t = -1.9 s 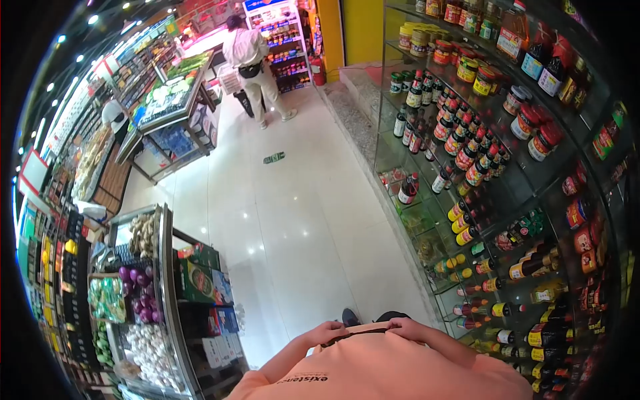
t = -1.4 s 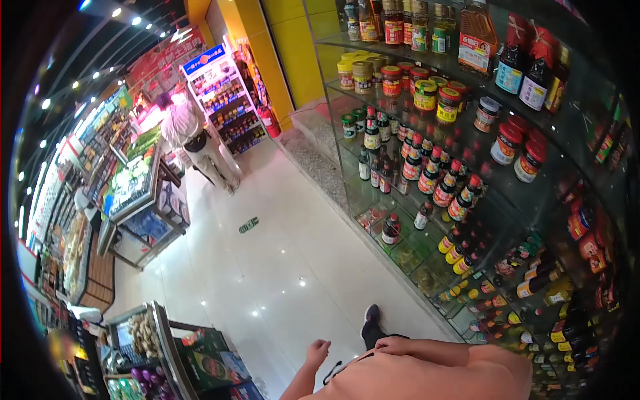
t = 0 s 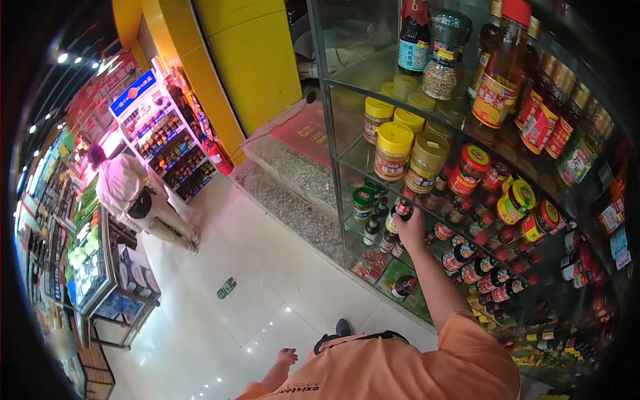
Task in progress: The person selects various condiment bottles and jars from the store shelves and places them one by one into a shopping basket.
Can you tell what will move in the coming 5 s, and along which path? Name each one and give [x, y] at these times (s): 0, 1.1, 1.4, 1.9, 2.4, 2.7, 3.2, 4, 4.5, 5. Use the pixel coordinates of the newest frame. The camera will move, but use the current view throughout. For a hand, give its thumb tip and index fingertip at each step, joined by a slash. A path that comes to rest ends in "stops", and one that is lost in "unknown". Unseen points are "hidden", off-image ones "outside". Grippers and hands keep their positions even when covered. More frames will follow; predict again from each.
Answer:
red-capped dark bottle with pale yellow label: [397, 217] [467, 380] outside outside outside hidden hidden hidden hidden hidden
left hand: [294, 348]/[295, 350] [455, 386]/[467, 370] outside outside outside unknown
right hand: [396, 214]/[411, 199] [489, 388]/[494, 383] outside outside unknown

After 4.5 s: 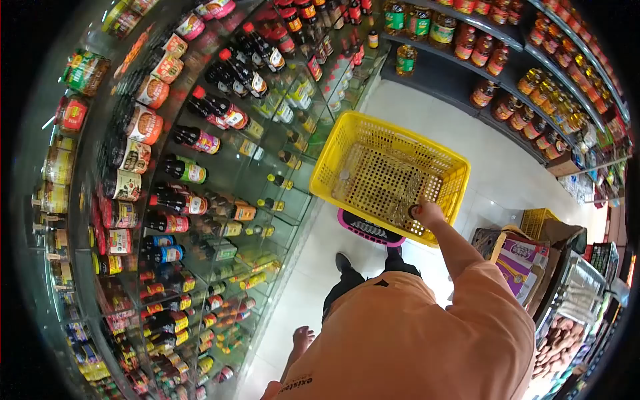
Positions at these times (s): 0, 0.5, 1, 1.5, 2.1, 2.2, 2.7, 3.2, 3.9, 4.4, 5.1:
red-capped dark bottle with orange label: [178, 392] [178, 392] [178, 392] [178, 392] [178, 392] [178, 392] [178, 392] [178, 392] [178, 392] [178, 392] outside
left hand: [308, 326]/[307, 324] [338, 339]/[338, 337] [340, 354]/[341, 353] [351, 384]/[354, 381] [361, 393]/[363, 390] [351, 396]/[354, 394] outside outside outside outside outside
right hand: [416, 212]/[423, 210] [409, 224]/[413, 219] [388, 224]/[387, 216] [353, 322]/[349, 318] [318, 319]/[321, 318] [304, 326]/[307, 324] [250, 337]/[252, 334] [252, 374]/[253, 370] outside [170, 399]/[168, 398] outside

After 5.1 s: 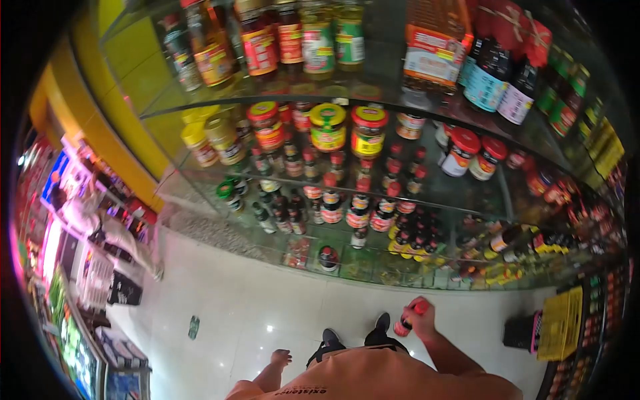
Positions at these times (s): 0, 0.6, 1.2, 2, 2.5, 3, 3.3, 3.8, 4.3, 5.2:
red-capped dark bottle with orange label: [410, 319] [463, 360] [505, 376] [552, 340] [563, 345] [579, 341] [583, 332] [562, 332] hidden hidden
left hand: [289, 352]/[291, 352] [426, 337]/[425, 335] [514, 370]/[513, 365] [566, 322]/[561, 329] [578, 328]/[572, 336] [574, 317]/[570, 321] [542, 306]/[540, 308] [558, 303]/[554, 305] [530, 364]/[527, 362] outside
right hand: [407, 310]/[412, 309] [503, 360]/[502, 361] [543, 378]/[540, 378] [576, 349]/[574, 347] [580, 354]/[579, 353] [590, 347]/[589, 348] [592, 333]/[591, 335] [572, 328]/[571, 332] [569, 330]/[567, 332] [559, 315]/[557, 315]

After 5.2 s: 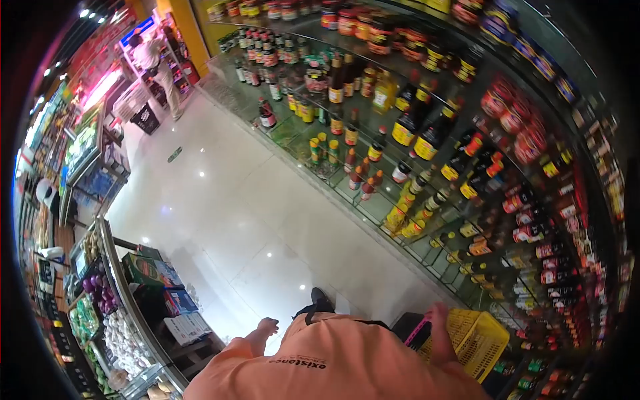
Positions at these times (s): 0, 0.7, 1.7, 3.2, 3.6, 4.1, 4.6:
small green-capped spice jar: hidden [224, 45] [224, 45] [224, 45] [224, 45] [213, 71] [228, 102]
left hand: [278, 320]/[278, 323] [259, 304]/[260, 307] [242, 244]/[243, 247] [185, 142]/[187, 145] [175, 134]/[176, 137] [198, 90]/[201, 94] [218, 89]/[226, 91]
right hand: [435, 307]/[434, 307] [370, 251]/[371, 251] [302, 171]/[306, 173] [217, 45]/[220, 34] [214, 42]/[217, 35] [205, 62]/[215, 58] [218, 86]/[227, 88]

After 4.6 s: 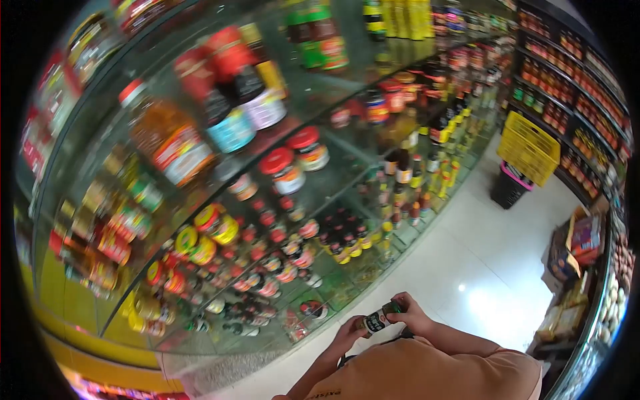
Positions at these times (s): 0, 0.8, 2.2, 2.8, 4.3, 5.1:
small green-capped spice jar: [380, 319] [458, 241] [531, 174] [529, 131] [523, 164] hidden
left hand: [367, 330]/[367, 319] [448, 232]/[452, 231] [529, 155]/[531, 162] [526, 117]/[526, 118] [521, 191]/[520, 196] [521, 206]/[520, 210]
right hand: [389, 316]/[393, 300] [488, 226]/[483, 222] [549, 160]/[546, 162] [542, 121]/[541, 122] [524, 158]/[523, 158] [514, 141]/[512, 141]

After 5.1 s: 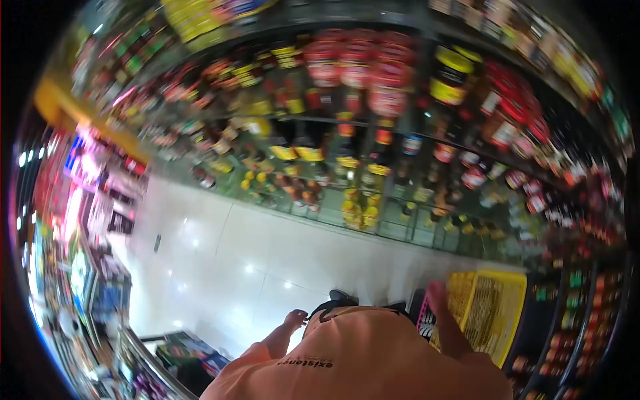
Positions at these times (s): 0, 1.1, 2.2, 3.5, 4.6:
black-capped dark bottle with bright yellow label: hidden [211, 158] [211, 158] [211, 157] [174, 188]
left hand: [306, 313]/[307, 314] [234, 310]/[237, 311] [164, 270]/[167, 271] [166, 219]/[168, 221] [154, 188]/[160, 185]
right hand: [428, 290]/[429, 287] [291, 247]/[294, 247] [204, 219]/[208, 219] [195, 155]/[202, 144] [161, 168]/[163, 168]

